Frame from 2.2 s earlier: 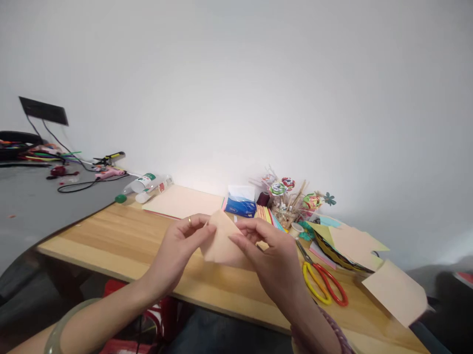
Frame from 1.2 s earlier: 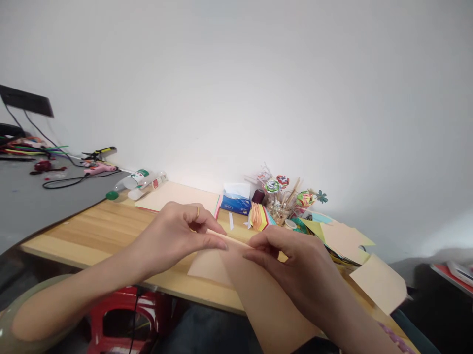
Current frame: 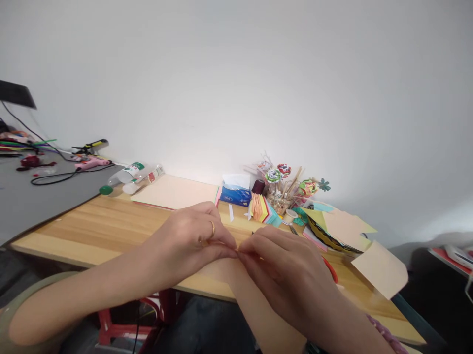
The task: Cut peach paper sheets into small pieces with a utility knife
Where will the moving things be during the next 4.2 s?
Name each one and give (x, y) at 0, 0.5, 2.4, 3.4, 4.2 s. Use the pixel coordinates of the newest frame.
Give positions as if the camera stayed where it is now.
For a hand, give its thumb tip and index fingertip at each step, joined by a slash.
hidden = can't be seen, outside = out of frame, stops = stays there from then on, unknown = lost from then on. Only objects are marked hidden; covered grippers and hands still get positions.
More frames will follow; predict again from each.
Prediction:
peach paper sheet: (250, 293) (247, 273) (210, 225) (201, 225) (199, 226)
dark green utility knife: hidden hidden (299, 276) (268, 251) (256, 283)
left hand: (235, 243)/(235, 254) (194, 206)/(191, 212) (182, 287)/(192, 288) (223, 251)/(223, 234) (228, 252)/(223, 234)
right hand: (245, 251)/(246, 265) (252, 242)/(252, 256) (242, 210)/(239, 209) (269, 257)/(266, 246) (261, 297)/(256, 276)

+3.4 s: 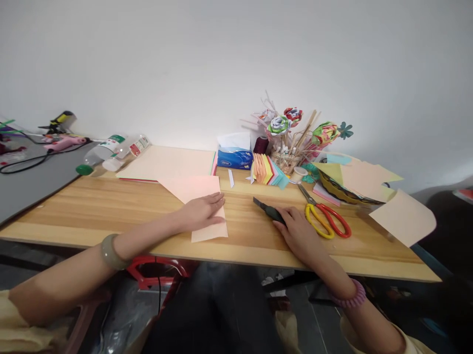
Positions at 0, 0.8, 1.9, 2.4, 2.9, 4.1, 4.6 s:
dark green utility knife: (275, 214) (261, 250) (262, 257) (258, 262) (250, 256) (253, 249) (256, 253)
left hand: (225, 219)/(224, 201) (231, 219)/(224, 201) (228, 219)/(227, 197) (207, 243)/(224, 224) (214, 232)/(224, 223) (221, 232)/(224, 224) (219, 224)/(218, 202)
right hand: (276, 219)/(273, 209) (268, 259)/(262, 240) (276, 262)/(250, 250) (275, 278)/(251, 256) (264, 271)/(246, 251) (268, 268)/(245, 243) (253, 270)/(245, 245)

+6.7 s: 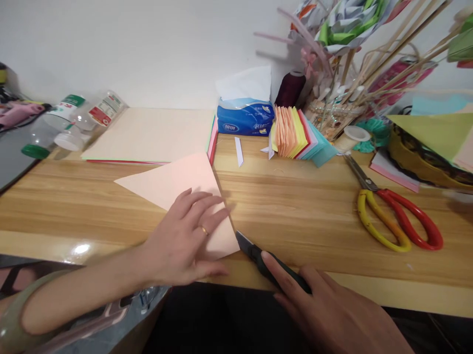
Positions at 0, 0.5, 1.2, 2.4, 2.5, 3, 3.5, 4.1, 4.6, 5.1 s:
peach paper sheet: (181, 184) (183, 191) (179, 192) (179, 193) (179, 193) (179, 204) (180, 216) (180, 215) stops
dark green utility knife: (275, 269) (269, 287) (269, 266) (267, 261) (266, 259) (259, 244) (262, 271) (264, 267) (257, 257) (254, 247)
left hand: (229, 265)/(232, 207) (206, 246)/(220, 233) (213, 225)/(223, 211) unknown
right hand: (290, 291)/(266, 255) (283, 323)/(256, 279) (274, 280)/(251, 248) (274, 277)/(252, 245) (273, 275)/(251, 242) (268, 260)/(244, 229) (265, 292)/(248, 255) (281, 289)/(251, 254) (275, 280)/(243, 243) (275, 269)/(239, 233)

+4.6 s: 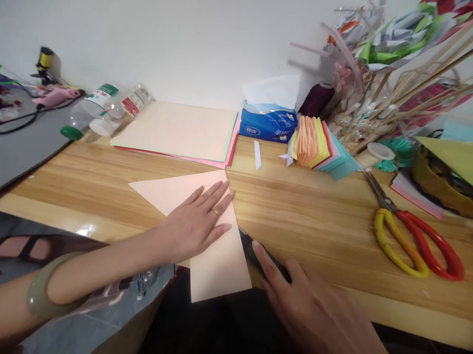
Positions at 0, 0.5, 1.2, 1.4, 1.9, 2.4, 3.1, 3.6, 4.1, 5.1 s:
peach paper sheet: (198, 208) (197, 207) (196, 206) (196, 205) (196, 204) (194, 205) (203, 219) (209, 217) (193, 234) (235, 267)
dark green utility knife: (266, 262) (263, 250) (254, 221) (252, 214) (248, 197) (245, 191) (324, 208) (321, 215) stops
peach paper strip: hidden hidden hidden hidden hidden hidden (227, 267) hidden hidden outside
left hand: (230, 227)/(233, 194) (231, 227)/(232, 192) (231, 226)/(232, 189) (231, 226)/(233, 189) (230, 226)/(231, 191) (231, 225)/(229, 191) (200, 198)/(208, 173) (197, 222)/(205, 201) (247, 308)/(274, 297) outside
right hand: (285, 286)/(257, 245) (285, 275)/(253, 235) (266, 237)/(248, 208) (265, 230)/(246, 202) (256, 211)/(241, 186) (255, 202)/(239, 181) (292, 226)/(281, 198) unknown

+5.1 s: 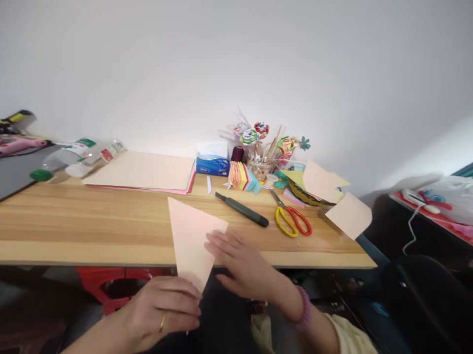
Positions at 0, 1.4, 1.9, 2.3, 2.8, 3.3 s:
peach paper sheet: (194, 241) (182, 232) (172, 245) (193, 248) (191, 249) (192, 223)
left hand: (186, 324)/(208, 326) (166, 224)/(152, 232) (184, 242)/(198, 234) (177, 233)/(178, 210) (136, 252)/(165, 245) (156, 225)/(152, 227)
right hand: (224, 270)/(209, 246) (205, 263)/(201, 266) (200, 270)/(185, 254) (229, 256)/(213, 245) (239, 262)/(214, 252) (225, 223)/(227, 220)

